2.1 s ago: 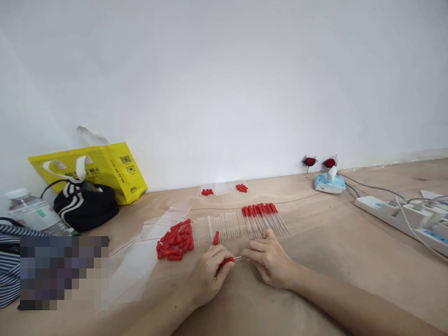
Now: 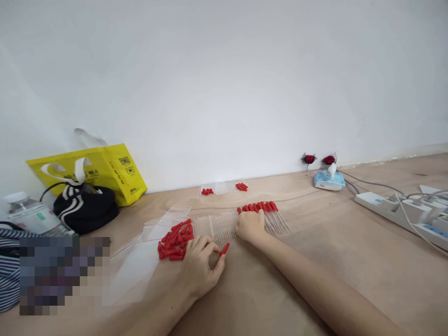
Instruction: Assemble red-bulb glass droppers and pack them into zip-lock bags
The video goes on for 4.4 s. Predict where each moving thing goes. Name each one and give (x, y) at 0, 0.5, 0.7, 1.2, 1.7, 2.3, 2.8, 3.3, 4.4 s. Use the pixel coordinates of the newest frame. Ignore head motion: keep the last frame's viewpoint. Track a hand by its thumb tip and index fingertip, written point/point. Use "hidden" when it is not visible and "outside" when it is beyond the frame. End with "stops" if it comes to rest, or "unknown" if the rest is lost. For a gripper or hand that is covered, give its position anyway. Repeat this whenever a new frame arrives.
red rubber bulb: (224, 249) (229, 260) (228, 254) (226, 250) (225, 255) (228, 266) (229, 263) (238, 210) hidden
clear glass dropper tube: hidden (247, 216) (255, 234) (242, 249) (241, 254) (243, 261) (243, 261) (242, 219) hidden
left hand: (220, 253)/(219, 255) (234, 261)/(235, 261) (232, 254)/(234, 258) (229, 251)/(232, 252) (230, 255)/(234, 258) (236, 263)/(239, 270) (236, 263)/(238, 261) (223, 250)/(222, 247) (185, 228)/(181, 231)
right hand: (239, 223)/(242, 226) (251, 221)/(251, 224) (263, 239)/(255, 238) (254, 255)/(243, 254) (253, 258)/(246, 263) (251, 259)/(249, 267) (251, 263)/(252, 267) (243, 216)/(244, 217) (241, 221)/(239, 225)

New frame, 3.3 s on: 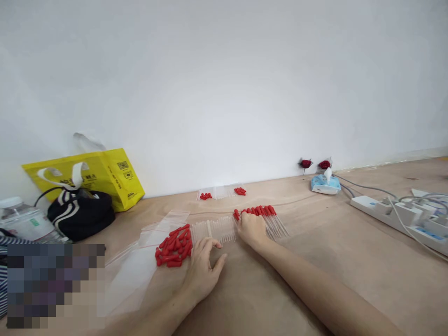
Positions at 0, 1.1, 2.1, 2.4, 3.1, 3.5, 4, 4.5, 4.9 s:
clear glass dropper tube: hidden hidden (250, 252) (246, 251) (240, 259) (241, 261) (241, 263) stops
left hand: (221, 254)/(221, 251) (184, 233)/(180, 236) (227, 263)/(234, 256) (230, 257)/(235, 261) (229, 255)/(233, 258) (231, 263)/(234, 268) (234, 266)/(236, 273) (231, 264)/(236, 270) (229, 267)/(234, 271)
right hand: (241, 220)/(242, 221) (240, 225)/(238, 229) (257, 254)/(254, 258) (255, 255)/(254, 260) (249, 264)/(250, 272) (253, 261)/(246, 265) (250, 261)/(247, 268) (245, 265)/(243, 268) (245, 269)/(245, 271)

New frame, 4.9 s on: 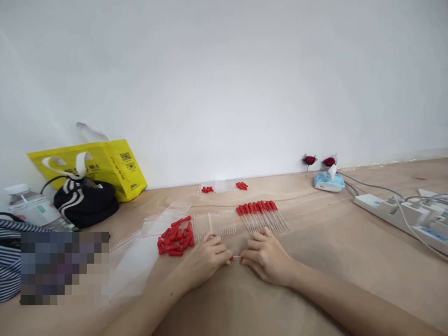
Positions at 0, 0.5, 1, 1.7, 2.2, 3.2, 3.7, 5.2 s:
red rubber bulb: (230, 259) (237, 210) (236, 211) hidden hidden hidden hidden hidden
clear glass dropper tube: (238, 257) (242, 218) hidden hidden hidden hidden hidden hidden
red rubber bulb: hidden hidden hidden (177, 224) (190, 231) (225, 251) (227, 246) (228, 256)
clear glass dropper tube: hidden hidden hidden hidden (240, 216) (242, 244) (241, 245) (241, 254)
left hand: (229, 259)/(233, 262) (216, 244)/(222, 234) (218, 246)/(223, 244) (184, 223)/(182, 223) (189, 217)/(193, 215) (228, 255)/(234, 249) (229, 248)/(232, 251) (232, 259)/(238, 256)
right hand: (244, 262)/(244, 263) (241, 217)/(241, 213) (241, 219)/(239, 216) (235, 220)/(236, 222) (241, 221)/(242, 225) (258, 247)/(243, 243) (253, 249)/(241, 246) (247, 253)/(248, 264)

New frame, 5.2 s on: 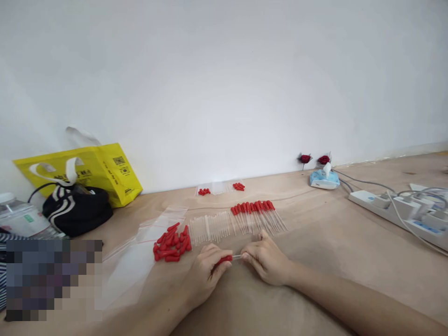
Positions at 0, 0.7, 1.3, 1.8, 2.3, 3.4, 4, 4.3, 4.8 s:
red rubber bulb: (225, 259) (225, 233) (234, 210) stops
clear glass dropper tube: (239, 257) (239, 238) (238, 219) (238, 222) stops
red rubber bulb: hidden hidden hidden (163, 226) (165, 217) (219, 246) (221, 255) stops
clear glass dropper tube: hidden hidden hidden hidden hidden (235, 245) (234, 253) stops
left hand: (230, 262)/(236, 259) (218, 251)/(220, 234) (208, 247)/(210, 241) (174, 226)/(171, 226) (177, 215)/(173, 217) (224, 246)/(227, 249) (227, 254)/(227, 261) (228, 259)/(229, 266) (230, 259)/(233, 260)
right hand: (245, 255)/(246, 266) (241, 237)/(241, 243) (240, 215)/(240, 212) (234, 221)/(234, 221) (244, 215)/(243, 214) (242, 251)/(233, 251) (245, 254)/(239, 260) (241, 255)/(237, 259) (240, 252)/(237, 259)

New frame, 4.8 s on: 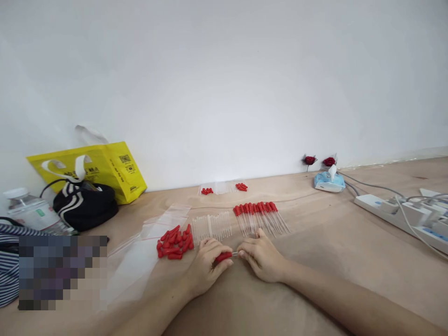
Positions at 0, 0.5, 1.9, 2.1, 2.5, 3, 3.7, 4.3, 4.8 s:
red rubber bulb: (224, 257) (229, 251) (236, 209) hidden hidden hidden hidden hidden hidden
red rubber bulb: hidden hidden hidden hidden hidden (228, 248) (226, 247) (226, 258) (227, 259)
clear glass dropper tube: hidden hidden hidden hidden hidden (247, 237) (241, 245) (239, 256) (239, 256)
left hand: (232, 259)/(234, 260) (230, 252)/(236, 256) (184, 225)/(181, 228) (190, 224)/(186, 230) (187, 221)/(183, 228) (228, 251)/(233, 246) (230, 249)/(234, 249) (231, 257)/(233, 263) (234, 260)/(236, 266)
right hand: (242, 253)/(239, 259) (240, 250)/(236, 256) (235, 218)/(238, 222) (229, 220)/(234, 220) (229, 220)/(231, 219) (255, 242)/(249, 241) (250, 254)/(243, 252) (249, 260)/(241, 262) (244, 257)/(240, 261)

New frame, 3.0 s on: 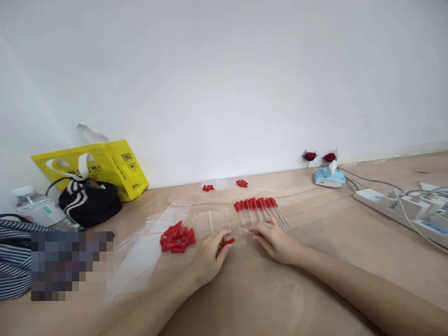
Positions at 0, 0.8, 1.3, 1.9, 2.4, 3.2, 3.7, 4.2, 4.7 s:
red rubber bulb: (228, 242) (226, 241) (227, 251) (228, 252) (224, 243) (233, 206) stops
clear glass dropper tube: (247, 231) (241, 239) (239, 250) (239, 249) (237, 247) hidden hidden (237, 221) (237, 221)
red rubber bulb: hidden hidden hidden hidden hidden hidden (168, 223) (219, 228) (222, 239)
clear glass dropper tube: hidden hidden hidden hidden hidden hidden hidden (241, 219) (238, 239)
left hand: (229, 245)/(233, 240) (230, 243)/(234, 243) (231, 250)/(234, 256) (235, 253)/(236, 259) (227, 245)/(230, 235) (176, 218)/(177, 219) (177, 225)/(174, 228) (217, 230)/(223, 223) (227, 240)/(229, 240)
right hand: (254, 236)/(249, 235) (250, 248)/(243, 245) (248, 253)/(242, 255) (244, 251)/(241, 255) (245, 248)/(246, 253) (232, 217)/(233, 215) (228, 219)/(229, 218) (252, 226)/(242, 222) (247, 244)/(240, 244)

